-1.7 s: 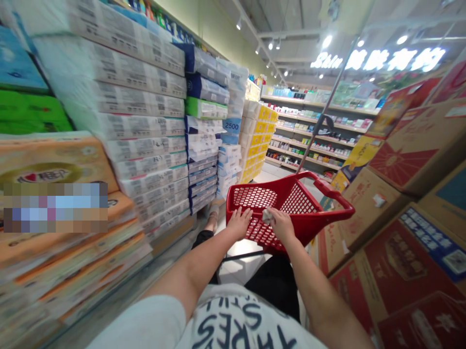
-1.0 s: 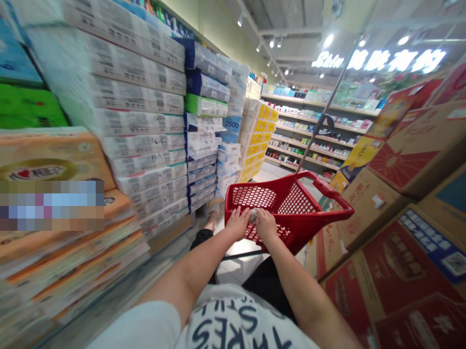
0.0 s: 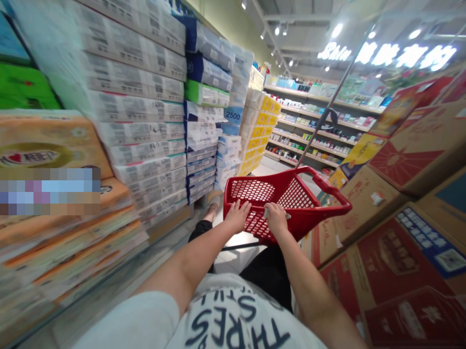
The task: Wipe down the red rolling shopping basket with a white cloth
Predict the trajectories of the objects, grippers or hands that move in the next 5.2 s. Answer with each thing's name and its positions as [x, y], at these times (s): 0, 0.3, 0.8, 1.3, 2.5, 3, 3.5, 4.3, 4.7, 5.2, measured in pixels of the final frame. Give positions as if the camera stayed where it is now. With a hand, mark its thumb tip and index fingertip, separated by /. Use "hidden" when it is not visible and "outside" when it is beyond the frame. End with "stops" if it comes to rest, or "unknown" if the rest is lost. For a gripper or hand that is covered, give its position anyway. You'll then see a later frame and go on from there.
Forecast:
white cloth: [267, 211] [281, 207] [274, 212] [287, 210] [267, 211] [278, 207] [271, 209] [276, 212] [279, 207] [273, 210]
right hand: [272, 210]/[266, 207] [279, 207]/[278, 208] [261, 212]/[254, 206] [280, 211]/[276, 206] [255, 213]/[250, 204] [277, 210]/[274, 203] [258, 210]/[253, 204] [263, 210]/[259, 205] [276, 210]/[271, 206] [259, 210]/[255, 205]

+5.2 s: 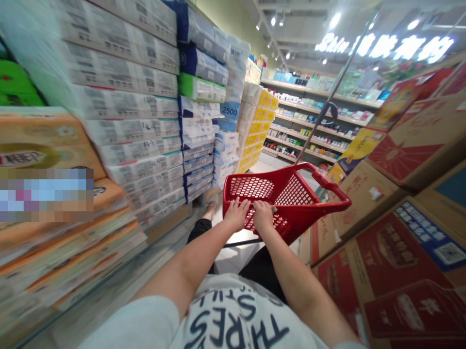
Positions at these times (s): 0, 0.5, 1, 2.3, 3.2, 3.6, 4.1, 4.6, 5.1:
white cloth: [272, 208] [280, 209] [266, 208] [259, 211] [257, 218] [259, 213] [264, 214] [266, 208] [260, 224]
right hand: [259, 209]/[254, 203] [268, 210]/[264, 203] [254, 210]/[250, 202] [259, 215]/[254, 211] [258, 222]/[253, 220] [260, 217]/[257, 217] [266, 215]/[260, 212] [270, 207]/[269, 198] [263, 220]/[259, 216]

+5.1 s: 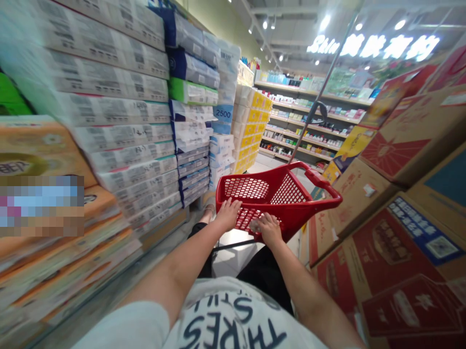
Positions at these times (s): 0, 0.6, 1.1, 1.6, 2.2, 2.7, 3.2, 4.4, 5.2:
white cloth: [256, 226] [252, 212] [250, 212] [263, 200] [265, 206] [261, 205] [257, 212] [260, 207] [269, 211]
right hand: [259, 222]/[254, 218] [258, 214]/[254, 211] [252, 210]/[249, 206] [270, 192]/[265, 189] [270, 205]/[263, 202] [263, 208]/[259, 202] [260, 215]/[256, 213] [261, 211]/[257, 209] [272, 210]/[267, 209]

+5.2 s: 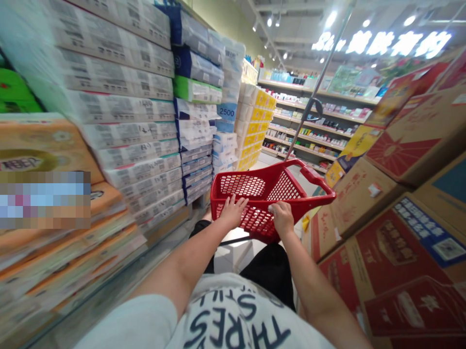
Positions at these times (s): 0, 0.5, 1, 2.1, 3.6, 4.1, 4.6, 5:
white cloth: [272, 208] [274, 201] [294, 195] [266, 203] [270, 201] [280, 202] [281, 202] [286, 203]
right hand: [275, 208]/[270, 206] [281, 204]/[275, 201] [295, 198]/[290, 195] [272, 207]/[266, 200] [272, 206]/[263, 201] [284, 207]/[276, 200] [286, 206]/[279, 200] [289, 206]/[282, 201]

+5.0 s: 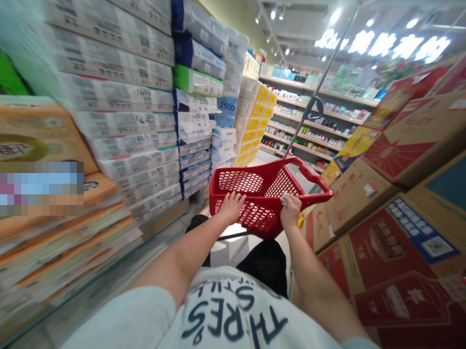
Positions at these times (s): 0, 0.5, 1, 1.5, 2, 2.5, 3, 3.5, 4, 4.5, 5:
white cloth: [284, 201] [280, 201] [262, 200] [258, 200] [261, 199] [255, 199] [252, 200] [260, 211] [257, 203] [251, 201] [259, 205]
right hand: [286, 204]/[280, 198] [283, 204]/[276, 197] [268, 204]/[260, 198] [262, 201]/[255, 199] [263, 201]/[255, 197] [257, 200]/[250, 198] [254, 201]/[249, 198] [260, 211]/[258, 211] [257, 206]/[252, 205] [252, 205]/[248, 203] [261, 210]/[256, 208]

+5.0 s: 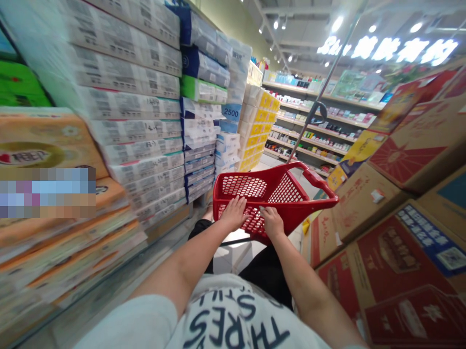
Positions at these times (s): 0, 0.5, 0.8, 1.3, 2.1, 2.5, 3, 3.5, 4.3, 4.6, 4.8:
white cloth: [263, 210] [264, 218] [266, 212] [268, 216] [269, 215] [266, 213] [254, 212] [266, 202] [286, 202] [276, 202] [279, 203]
left hand: [249, 215]/[246, 201] [249, 215]/[246, 201] [249, 215]/[246, 201] [250, 216]/[246, 201] [250, 217]/[246, 201] [249, 217]/[247, 202] [241, 217]/[247, 202] [241, 217]/[247, 202] [240, 207]/[247, 194] [252, 211]/[261, 197] [253, 210]/[261, 196]
right hand: [265, 216]/[259, 213] [268, 219]/[262, 218] [269, 217]/[264, 214] [272, 217]/[266, 215] [272, 216]/[266, 215] [268, 214]/[262, 214] [256, 214]/[251, 212] [268, 208]/[263, 203] [287, 203]/[285, 201] [279, 204]/[277, 203] [279, 203]/[279, 202]

